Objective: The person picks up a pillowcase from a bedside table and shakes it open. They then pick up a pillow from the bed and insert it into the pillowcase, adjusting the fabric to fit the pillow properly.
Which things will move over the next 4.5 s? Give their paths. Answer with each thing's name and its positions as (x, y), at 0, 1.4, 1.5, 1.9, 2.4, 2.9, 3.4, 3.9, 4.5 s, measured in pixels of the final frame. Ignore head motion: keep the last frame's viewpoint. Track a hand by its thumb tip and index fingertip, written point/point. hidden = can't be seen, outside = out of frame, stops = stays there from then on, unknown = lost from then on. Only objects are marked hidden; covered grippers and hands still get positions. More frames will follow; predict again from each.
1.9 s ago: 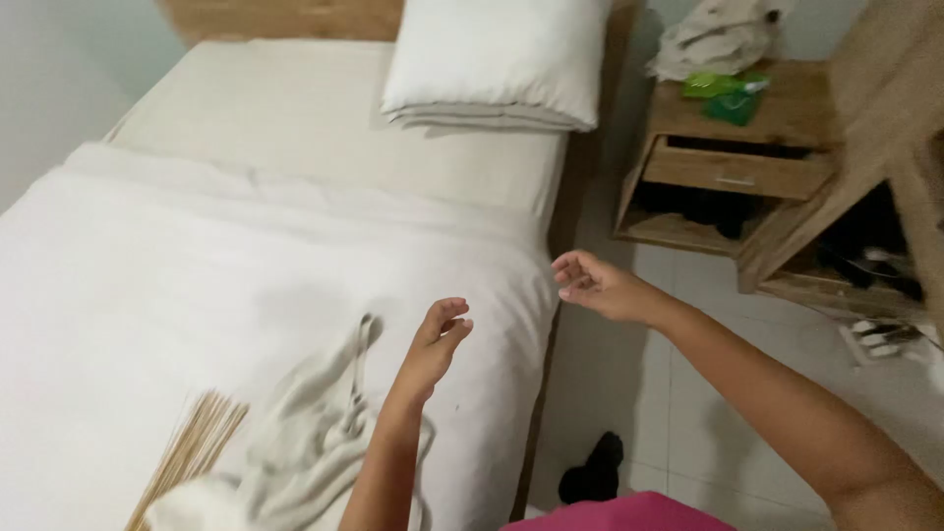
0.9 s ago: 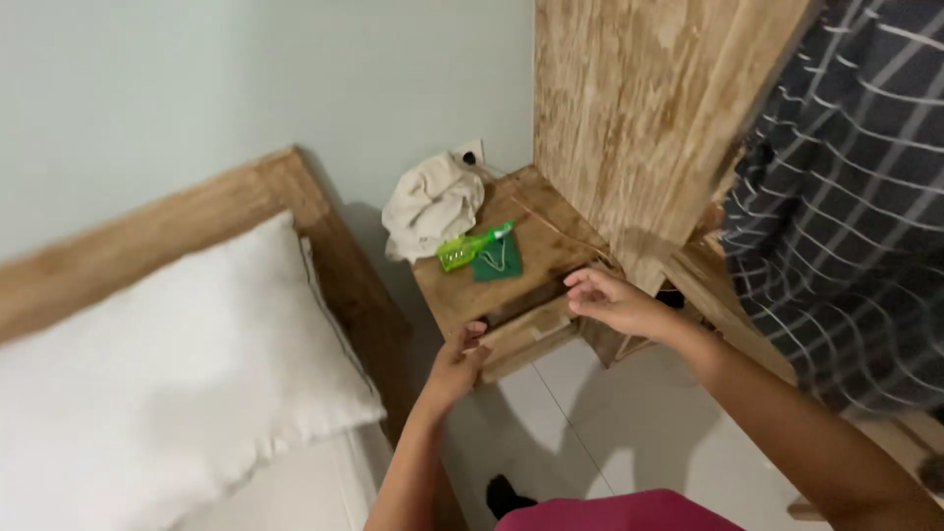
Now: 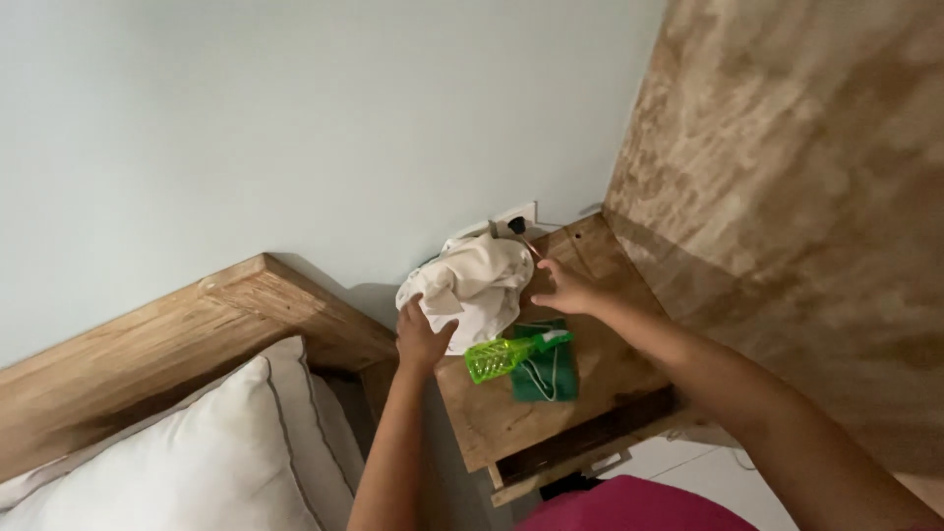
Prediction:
cream pillowcase: (472, 286) (611, 332) (673, 377) (804, 526) outside outside outside outside outside
left hand: (456, 322)/(419, 293) (556, 355)/(555, 331) (601, 385)/(600, 339) (714, 475)/(726, 430) (811, 517)/(830, 477) (741, 521)/(745, 510) outside/(689, 520) outside outside
right hand: (533, 300)/(540, 262) (740, 412)/(722, 377) (782, 430)/(753, 390) (899, 476)/(861, 411) outside/(812, 435) (732, 515)/(710, 456) (746, 519)/(692, 463) (872, 527)/(827, 474) outside/(846, 510)

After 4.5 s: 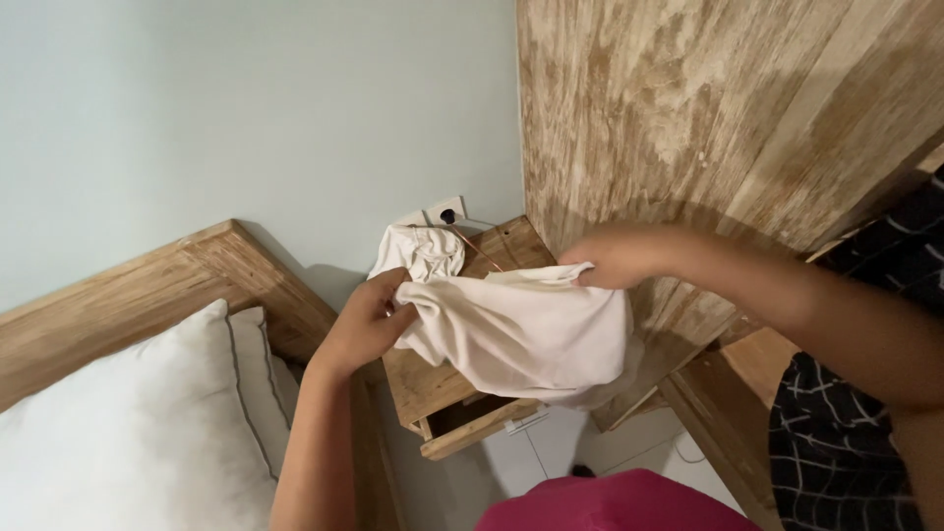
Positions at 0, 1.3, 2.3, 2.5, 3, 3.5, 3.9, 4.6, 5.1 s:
cream pillowcase: (524, 332) (446, 365) (424, 322) (398, 320) (385, 370) (334, 389) (316, 417) (319, 445) (348, 495)
left hand: (416, 308)/(421, 300) (438, 263)/(441, 267) (349, 313)/(374, 320) (320, 289)/(351, 285) (322, 317)/(352, 316) (242, 393)/(257, 395) (327, 382)/(302, 366) outside/(224, 530) outside
right hand: (579, 290)/(574, 283) (471, 304)/(467, 294) (506, 186)/(501, 195) (461, 212)/(467, 201) (397, 304)/(396, 288) (389, 240)/(389, 244) (304, 347)/(299, 353) (343, 249)/(334, 247) (326, 280)/(316, 279)

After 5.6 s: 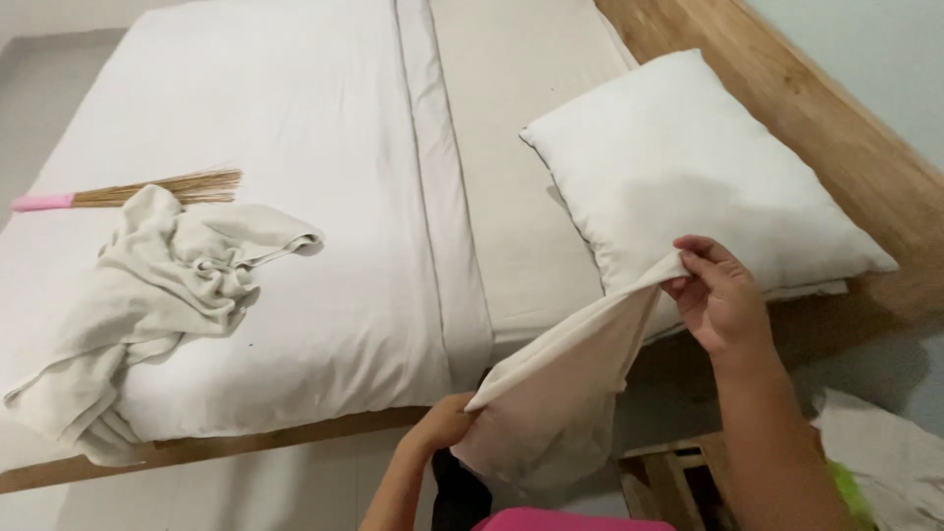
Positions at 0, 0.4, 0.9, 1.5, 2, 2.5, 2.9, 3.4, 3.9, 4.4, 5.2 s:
cream pillowcase: (561, 391) (425, 297) (390, 216) (395, 278) (380, 251) (336, 256) (307, 248) (291, 233) (228, 230) (254, 229) (272, 134)
left hand: (478, 412)/(487, 405) (333, 265)/(346, 258) (292, 283)/(288, 267) (386, 343)/(368, 320) (323, 230)/(338, 236) (337, 184)/(353, 192) (300, 169)/(318, 174) (277, 152)/(297, 154) (238, 174)/(227, 142) (149, 104)/(171, 117) (91, 29)/(116, 36)
right hand: (691, 253)/(684, 245) (552, 135)/(542, 128) (588, 167)/(580, 163) (515, 230)/(508, 229) (532, 187)/(529, 184) (356, 235)/(344, 228) (332, 244)/(330, 239) (302, 219)/(305, 220) (230, 159)/(247, 165) (287, 225)/(295, 219) (385, 26)/(385, 15)

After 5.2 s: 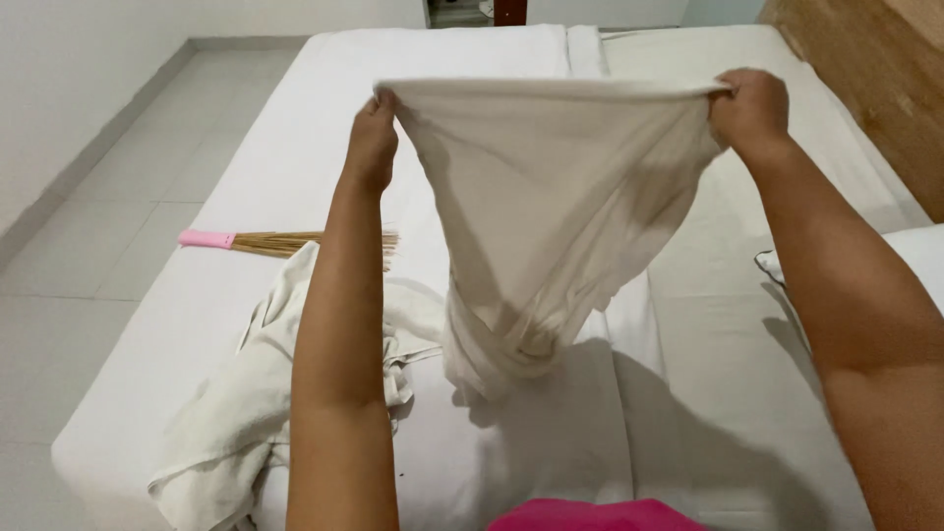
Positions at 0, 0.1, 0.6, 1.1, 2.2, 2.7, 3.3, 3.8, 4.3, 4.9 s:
cream pillowcase: (538, 214) (542, 172) (518, 266) (505, 332) (432, 296) (508, 305) (471, 253) (470, 276) (474, 294) (529, 317)
left hand: (385, 88)/(398, 90) (365, 47)/(391, 44) (364, 232)/(374, 237) (523, 309)/(507, 271) (218, 240)/(237, 258) (498, 284)/(484, 311) (423, 154)/(440, 166) (404, 149)/(428, 160) (226, 239)/(241, 231) (496, 278)/(502, 271)
right hand: (713, 93)/(716, 79) (739, 53)/(735, 47) (666, 254)/(661, 252) (527, 305)/(504, 271) (624, 222)/(628, 202) (543, 212)/(525, 228) (609, 228)/(635, 220) (507, 281)/(500, 273) (631, 224)/(606, 221) (573, 250)/(562, 246)

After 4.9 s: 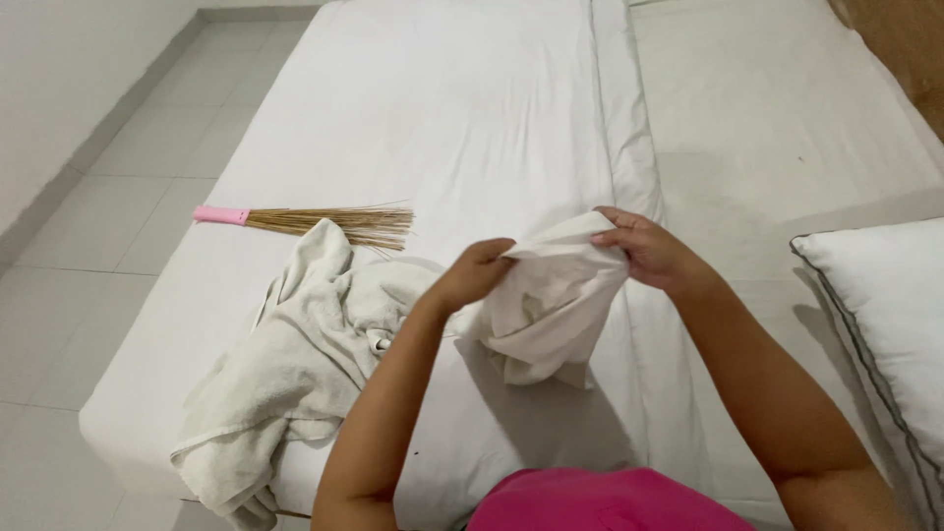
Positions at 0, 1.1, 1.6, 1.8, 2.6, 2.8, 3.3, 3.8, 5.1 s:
cream pillowcase: (549, 302) (524, 280) (543, 289) (558, 282) (579, 244) (562, 281) (550, 147) (553, 210) (629, 324)
left hand: (516, 262)/(522, 255) (502, 302)/(490, 287) (527, 327)/(508, 295) (508, 319)/(495, 293) (397, 231)/(397, 249) (393, 227)/(395, 230) (383, 42)/(393, 51) (413, 299)/(418, 296) (767, 462)/(767, 428)
right hand: (597, 234)/(586, 230) (578, 174)/(581, 176) (604, 181)/(609, 179) (648, 190)/(653, 189) (816, 220)/(813, 233) (817, 183)/(807, 196) (791, 12)/(791, 14) (720, 285)/(719, 293) outside

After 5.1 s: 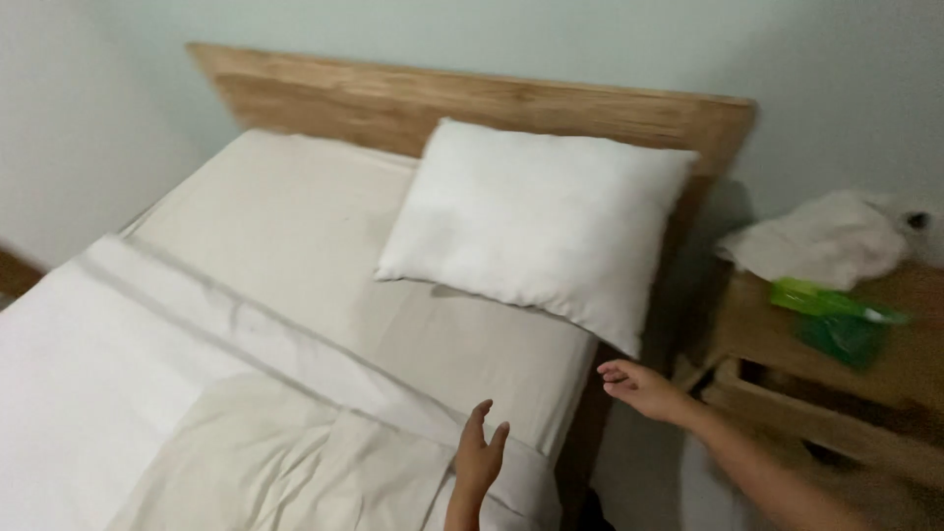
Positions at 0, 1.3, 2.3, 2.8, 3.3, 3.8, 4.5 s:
off-white pillowcase: (819, 243) (788, 251) (715, 297) (578, 438) (480, 519) outside (417, 519)
left hand: (504, 426)/(487, 404) (675, 290)/(665, 289) (654, 269)/(654, 236) (499, 423)/(516, 397) (411, 492)/(434, 462) outside outside
right hand: (607, 386)/(599, 370) (824, 249)/(858, 237) (734, 249)/(724, 207) (587, 345)/(575, 314) (437, 431)/(417, 438) (365, 475)/(354, 491) (353, 382)/(344, 370)

